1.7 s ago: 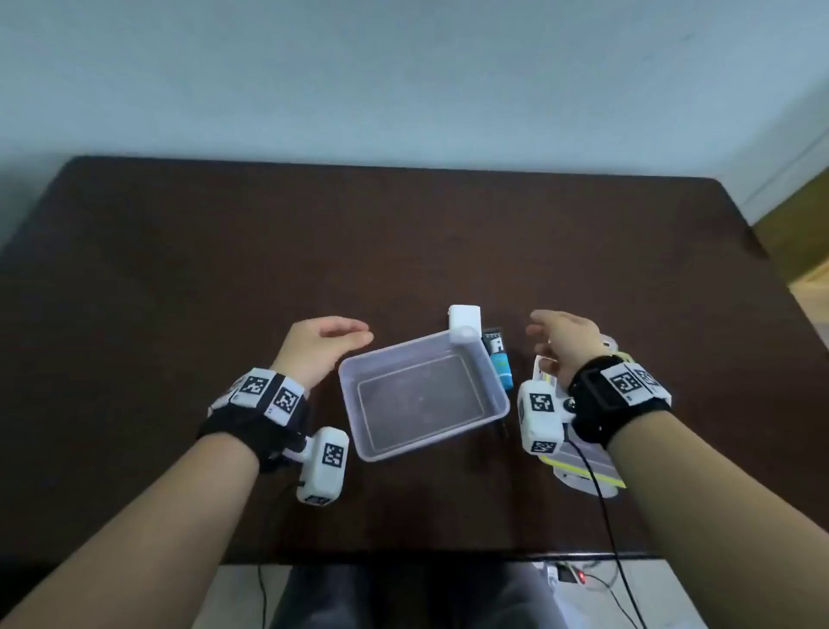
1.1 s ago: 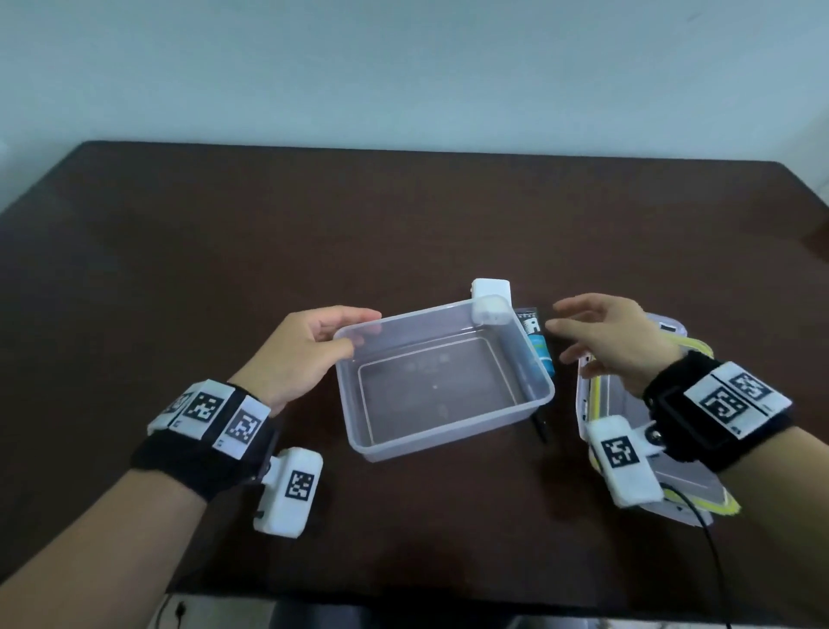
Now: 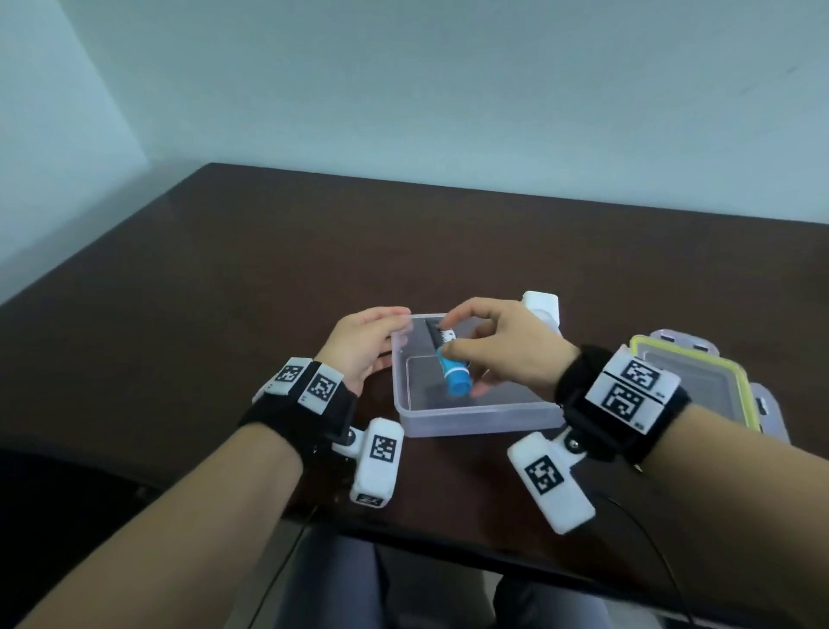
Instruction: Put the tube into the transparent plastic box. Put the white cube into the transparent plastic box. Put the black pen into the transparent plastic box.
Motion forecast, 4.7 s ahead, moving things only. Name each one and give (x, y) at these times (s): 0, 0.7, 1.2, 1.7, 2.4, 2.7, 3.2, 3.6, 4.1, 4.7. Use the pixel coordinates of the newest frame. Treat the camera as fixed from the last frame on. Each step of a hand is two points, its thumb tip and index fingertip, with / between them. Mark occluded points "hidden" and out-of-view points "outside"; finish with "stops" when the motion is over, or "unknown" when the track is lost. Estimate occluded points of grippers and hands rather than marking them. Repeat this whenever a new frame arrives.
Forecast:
blue and black tube: (449, 359) (389, 376) stops
white cube: (541, 309) (541, 309) (539, 311) (525, 251) (425, 383) stops
black pen: (576, 387) (576, 387) (576, 387) (576, 387) (565, 376) (561, 371) (555, 365) (534, 269) (431, 352) (470, 363)
left hand: (410, 318)/(413, 312) (388, 314)/(393, 317) (371, 316)/(377, 319) (367, 309)/(374, 316) (371, 319)/(377, 318) (369, 318)/(375, 317) (367, 314)/(375, 313) (365, 314)/(370, 313) (367, 319)/(378, 316) (375, 318)/(380, 317)
right hand: (443, 349)/(442, 334) (426, 324)/(432, 331) (531, 300)/(543, 278) (511, 263)/(522, 230) (419, 408)/(411, 364) (467, 296)/(478, 296) (552, 379)/(560, 361) (528, 260)/(510, 246) (450, 341)/(439, 347) (502, 300)/(501, 305)

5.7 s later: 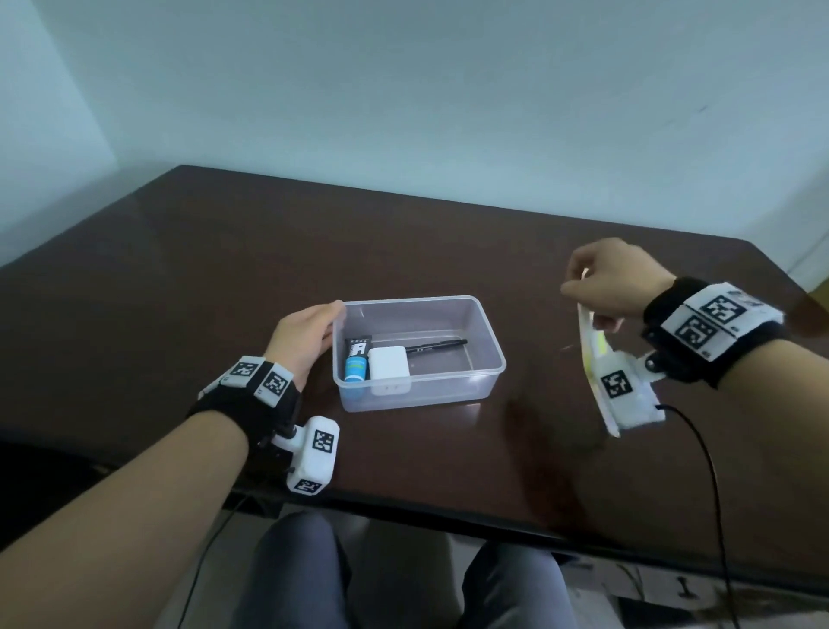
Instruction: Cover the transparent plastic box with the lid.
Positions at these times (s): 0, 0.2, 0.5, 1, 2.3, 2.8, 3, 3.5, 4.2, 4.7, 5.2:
clear lid with yellow rim: (595, 357) (577, 296) (501, 225) (432, 268) (412, 329) (410, 328) (408, 329) (404, 331) (402, 333) (405, 336) (410, 328)
left hand: (341, 305)/(351, 308) (329, 287)/(345, 293) (297, 246)/(325, 279) (356, 275)/(343, 262) (331, 332)/(332, 309) (326, 332)/(334, 310) (327, 336)/(331, 313) (333, 334)/(336, 314) (328, 339)/(330, 320) (339, 326)/(336, 349) (343, 319)/(350, 322)
right hand: (571, 287)/(571, 293) (588, 212)/(582, 219) (556, 181)/(551, 141) (456, 297)/(530, 243) (500, 324)/(497, 315) (500, 332)/(502, 321) (494, 331)/(496, 320) (495, 332)/(496, 321) (493, 332)/(494, 321) (493, 330)/(493, 326) (495, 332)/(489, 331)

